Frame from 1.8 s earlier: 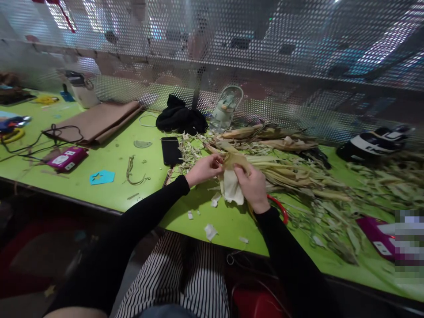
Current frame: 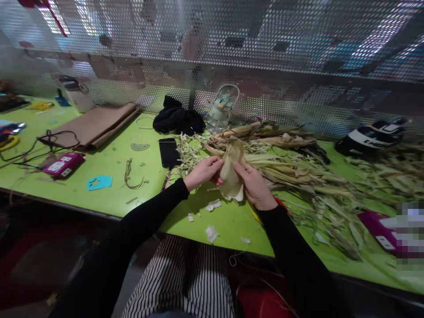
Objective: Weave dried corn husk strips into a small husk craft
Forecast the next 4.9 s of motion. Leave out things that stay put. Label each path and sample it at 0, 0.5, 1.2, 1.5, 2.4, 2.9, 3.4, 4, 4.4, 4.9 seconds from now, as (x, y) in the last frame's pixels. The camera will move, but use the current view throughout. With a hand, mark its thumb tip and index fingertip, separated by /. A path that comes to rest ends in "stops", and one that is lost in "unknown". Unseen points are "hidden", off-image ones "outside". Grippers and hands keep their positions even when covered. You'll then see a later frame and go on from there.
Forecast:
pale corn husk leaf: (233, 170) (233, 181) (233, 183) (236, 179) (242, 176) (245, 187) (227, 152) (231, 162) stops
left hand: (224, 161)/(222, 167) (228, 163)/(225, 166) (225, 166)/(225, 169) (219, 156)/(218, 159) (241, 175)/(231, 179) (245, 188)/(234, 188) (224, 153)/(221, 157) (227, 170)/(228, 169) (226, 170)/(227, 168) (225, 161)/(225, 165)
right hand: (234, 160)/(229, 163) (226, 167)/(225, 163) (228, 165)/(228, 161) (240, 161)/(243, 160) (252, 153)/(247, 158) (265, 148)/(252, 158) (231, 168)/(229, 170) (227, 167)/(227, 166) (226, 167)/(227, 167) (236, 161)/(232, 165)

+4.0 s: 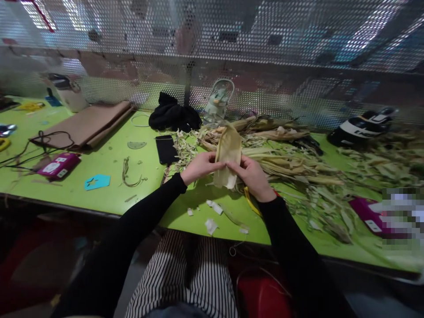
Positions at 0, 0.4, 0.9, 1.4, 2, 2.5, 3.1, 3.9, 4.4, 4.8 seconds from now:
pale corn husk leaf: (228, 156) (228, 157) (229, 159) (228, 159) (226, 162) (227, 163) (226, 161) (212, 161) (228, 167) (229, 166)
left hand: (225, 165)/(225, 164) (224, 164)/(225, 163) (222, 156)/(222, 160) (225, 164)/(222, 165) (220, 163)/(217, 166) (221, 162)/(218, 163) (222, 158)/(221, 162) (217, 156)/(215, 162) (222, 154)/(220, 160) (229, 158)/(225, 162)
right hand: (224, 162)/(224, 160) (224, 162)/(225, 161) (233, 155)/(229, 159) (225, 163)/(226, 161) (224, 163)/(226, 164) (223, 161)/(226, 165) (228, 157)/(228, 159) (216, 161)/(216, 154) (221, 159)/(227, 159) (225, 156)/(231, 162)

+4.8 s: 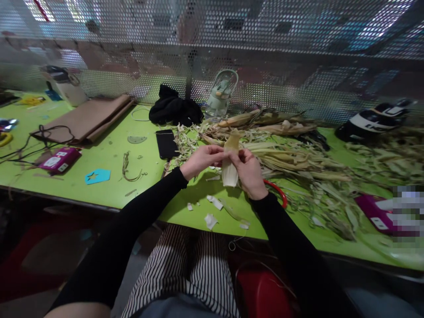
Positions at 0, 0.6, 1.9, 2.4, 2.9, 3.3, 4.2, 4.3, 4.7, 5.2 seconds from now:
pale corn husk leaf: (231, 161) (225, 157) (225, 157) (224, 157) (218, 156) (229, 161) (218, 144) (216, 146) (218, 143) (230, 131)
left hand: (230, 153)/(227, 156) (221, 155)/(221, 157) (223, 157)/(219, 161) (218, 157)/(213, 161) (222, 155)/(219, 158) (224, 162)/(226, 164) (220, 140)/(228, 142) (218, 137)/(226, 138) (206, 124)/(213, 128) (209, 130)/(219, 130)
right hand: (226, 150)/(233, 156) (223, 156)/(226, 156) (222, 157)/(225, 159) (220, 159)/(224, 160) (235, 154)/(232, 154) (221, 159)/(234, 157) (214, 160)/(217, 169) (213, 162)/(216, 171) (228, 152)/(229, 160) unknown

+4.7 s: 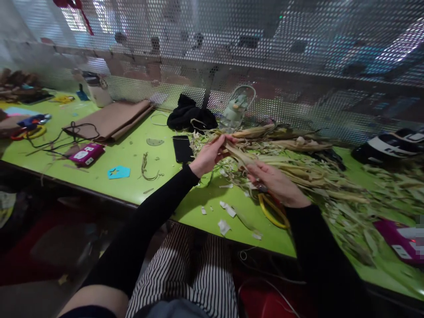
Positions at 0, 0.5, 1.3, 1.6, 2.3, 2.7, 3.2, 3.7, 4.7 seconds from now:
pale corn husk leaf: (235, 153) (249, 143) (253, 182) (248, 168) (230, 147) (199, 123) (216, 126) (209, 120) (233, 119)
left hand: (225, 135)/(232, 139) (230, 141)/(238, 142) (234, 187)/(231, 202) (241, 175)/(232, 188) (226, 162)/(223, 173) (202, 135)/(202, 143) (214, 144)/(212, 152) (208, 140)/(207, 148) (228, 142)/(228, 151)

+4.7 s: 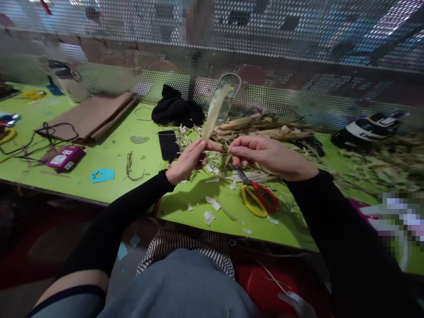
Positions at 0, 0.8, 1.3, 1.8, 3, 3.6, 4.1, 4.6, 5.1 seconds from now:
pale corn husk leaf: (213, 115) (209, 121) (212, 123) (212, 123) (264, 92) (196, 81) (254, 105) (186, 102) (192, 105)
red and yellow scissors: (255, 195) (255, 195) (251, 193) (261, 167) (257, 171) stops
thin husk tying strand: (225, 157) (220, 168) (199, 171) (197, 171) (257, 136) (190, 127) (252, 144) (185, 145) (187, 148)
left hand: (210, 139)/(210, 148) (203, 144)/(206, 151) (206, 145)/(208, 152) (207, 144)/(207, 152) (246, 124)/(244, 132) (195, 97)/(195, 102) (242, 133)/(242, 140) (184, 123)/(183, 127) (187, 123)/(185, 128)
right hand: (229, 149)/(230, 155) (233, 162)/(230, 162) (253, 199)/(253, 189) (261, 170)/(263, 165) (263, 102)/(269, 108) (328, 110)/(331, 108) (272, 114)/(274, 106) (316, 156)/(324, 148) (316, 165)/(318, 171)

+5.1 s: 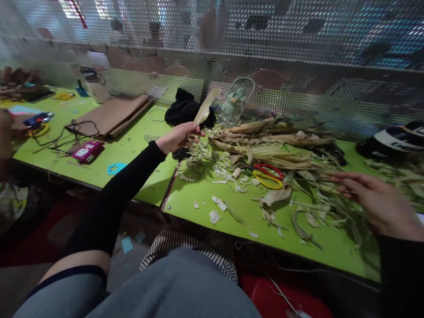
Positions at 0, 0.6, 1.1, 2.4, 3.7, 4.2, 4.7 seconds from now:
pale corn husk leaf: (205, 108) (208, 87) (236, 97) (235, 127) (244, 154) (234, 141) (237, 143)
thin husk tying strand: (197, 148) (200, 145) (254, 148) (238, 158) (231, 169) (233, 162) (234, 164)
left hand: (199, 125)/(197, 129) (200, 113)/(202, 118) (226, 128)/(222, 135) (227, 146)/(225, 154) (234, 162)/(231, 169) (222, 151)/(226, 155) (227, 151)/(228, 157)
right hand: (334, 174)/(336, 180) (261, 149)/(257, 148) (269, 113)/(277, 103) (250, 151)/(254, 153) (230, 167)/(238, 168) (239, 161)/(240, 164) (245, 154)/(241, 165)

